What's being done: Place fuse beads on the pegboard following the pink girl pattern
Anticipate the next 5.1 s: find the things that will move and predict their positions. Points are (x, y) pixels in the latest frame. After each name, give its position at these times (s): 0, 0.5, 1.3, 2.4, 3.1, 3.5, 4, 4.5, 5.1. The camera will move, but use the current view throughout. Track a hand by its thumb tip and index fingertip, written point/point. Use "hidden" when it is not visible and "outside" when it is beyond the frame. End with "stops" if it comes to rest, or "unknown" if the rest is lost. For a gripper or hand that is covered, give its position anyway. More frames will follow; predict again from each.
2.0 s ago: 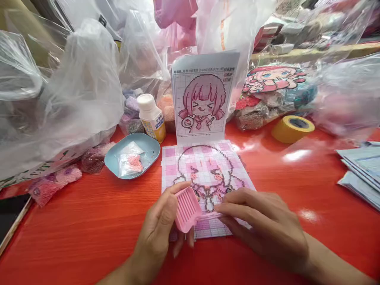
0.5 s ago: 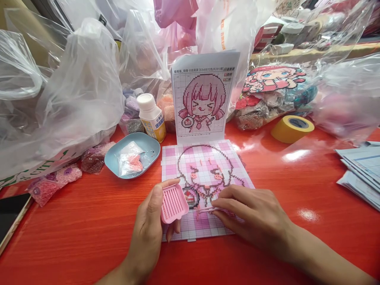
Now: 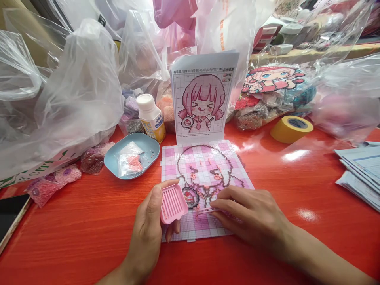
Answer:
pink ridged bead tray: (173, 203) (173, 204) (176, 202) (194, 210) (172, 202) stops
pink tweezers: (212, 210) (212, 210) (213, 210) (212, 218) (212, 212) stops
left hand: (160, 185)/(177, 184) (161, 184)/(175, 183) (164, 185)/(179, 181) (182, 201)/(194, 185) (159, 185)/(173, 181) stops

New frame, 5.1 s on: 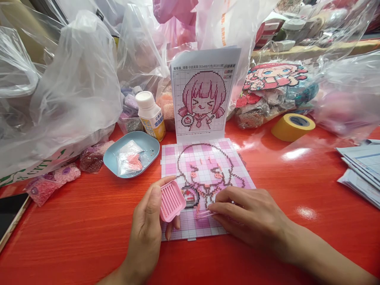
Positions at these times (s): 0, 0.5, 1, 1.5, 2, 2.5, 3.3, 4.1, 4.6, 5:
pink ridged bead tray: (172, 200) (172, 201) (170, 201) (172, 202) (177, 209) (172, 207) (172, 206) (171, 205) (153, 194) (156, 196)
pink tweezers: (211, 213) (212, 213) (212, 209) (214, 202) (213, 205) (214, 203) (213, 205) (219, 205) (226, 205) (229, 204)
left hand: (159, 184)/(173, 179) (159, 184)/(175, 180) (155, 184)/(175, 180) (158, 184)/(177, 183) (163, 185)/(181, 185) (160, 184)/(178, 186) (160, 185)/(178, 187) (160, 185)/(177, 184) (141, 179)/(158, 183) (142, 178)/(160, 183)
right hand: (219, 212)/(212, 211) (219, 213)/(212, 213) (218, 211)/(213, 207) (219, 203)/(214, 200) (217, 205)/(214, 202) (218, 204)/(215, 200) (218, 205)/(214, 203) (220, 203)/(222, 204) (221, 205)/(224, 207) (228, 206)/(225, 206)

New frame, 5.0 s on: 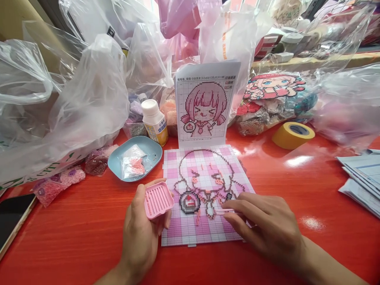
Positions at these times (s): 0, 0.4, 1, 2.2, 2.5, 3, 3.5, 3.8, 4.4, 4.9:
pink ridged bead tray: (159, 199) (168, 202) (197, 226) (198, 230) (202, 234) (201, 232) (164, 203) (162, 199) stops
pink tweezers: (229, 211) (229, 206) (216, 218) (216, 216) (214, 217) (216, 216) (217, 203) (216, 200) (213, 201) (213, 205)
left hand: (145, 182)/(162, 187) (153, 185)/(168, 177) (183, 206)/(205, 198) (184, 207)/(204, 199) (189, 213)/(207, 200) (187, 212)/(207, 200) (155, 184)/(172, 191) (153, 181)/(168, 196) (155, 181)/(165, 201) (154, 182)/(166, 197)
right hand: (229, 212)/(226, 212) (233, 206)/(224, 194) (228, 213)/(217, 211) (229, 212)/(219, 211) (227, 213)/(214, 210) (230, 211)/(217, 212) (227, 205)/(216, 199) (225, 202)/(215, 197) (222, 203)/(212, 200) (221, 206)/(212, 203)

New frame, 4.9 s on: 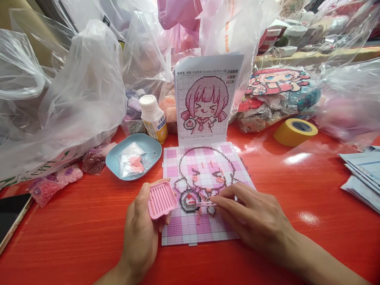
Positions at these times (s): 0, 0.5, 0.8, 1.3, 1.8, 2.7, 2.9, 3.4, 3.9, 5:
pink tweezers: (214, 203) (214, 204) (213, 204) (213, 207) (215, 201) (214, 203) (212, 205) (212, 205) (212, 206) (221, 191)
left hand: (154, 181)/(165, 196) (153, 181)/(167, 188) (153, 181)/(167, 189) (153, 182)/(168, 186) (154, 182)/(169, 192) (155, 181)/(167, 190) (154, 182)/(168, 188) (155, 182)/(170, 189) (156, 183)/(176, 191) (156, 185)/(170, 195)
right hand: (222, 205)/(213, 202) (222, 205)/(212, 201) (223, 204)/(213, 201) (220, 208)/(210, 204) (224, 203)/(214, 198) (224, 204)/(213, 201) (221, 207)/(212, 203) (220, 208)/(212, 204) (220, 208)/(212, 204) (229, 195)/(221, 189)

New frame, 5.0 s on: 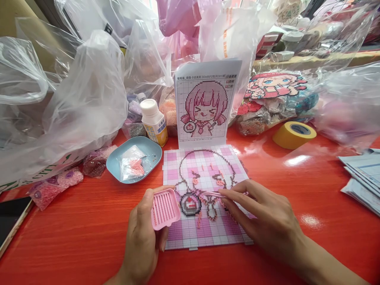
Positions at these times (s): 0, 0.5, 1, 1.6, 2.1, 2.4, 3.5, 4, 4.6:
pink tweezers: (221, 195) (234, 185) (245, 185) (213, 208) (213, 209) (213, 208) (215, 202) (212, 202) (211, 202)
right hand: (229, 198)/(221, 192) (242, 194)/(234, 184) (251, 195)/(248, 183) (222, 208)/(213, 206) (221, 210)/(213, 207) (221, 210)/(213, 207) (224, 203)/(214, 200) (219, 203)/(210, 200) (219, 203)/(209, 200)

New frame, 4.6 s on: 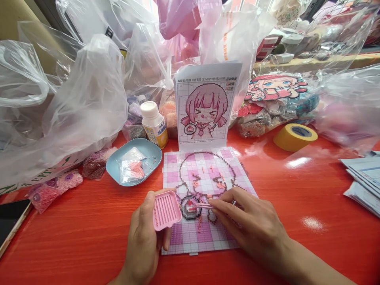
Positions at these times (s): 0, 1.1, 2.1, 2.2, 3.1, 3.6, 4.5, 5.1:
pink ridged bead tray: (167, 211) (167, 211) (162, 204) stops
left hand: (157, 191)/(174, 196) (156, 191)/(173, 198) (153, 188)/(169, 192) (153, 188)/(169, 191) (152, 186)/(169, 192) (152, 187)/(170, 195) (151, 185)/(168, 189) (152, 186)/(168, 190)

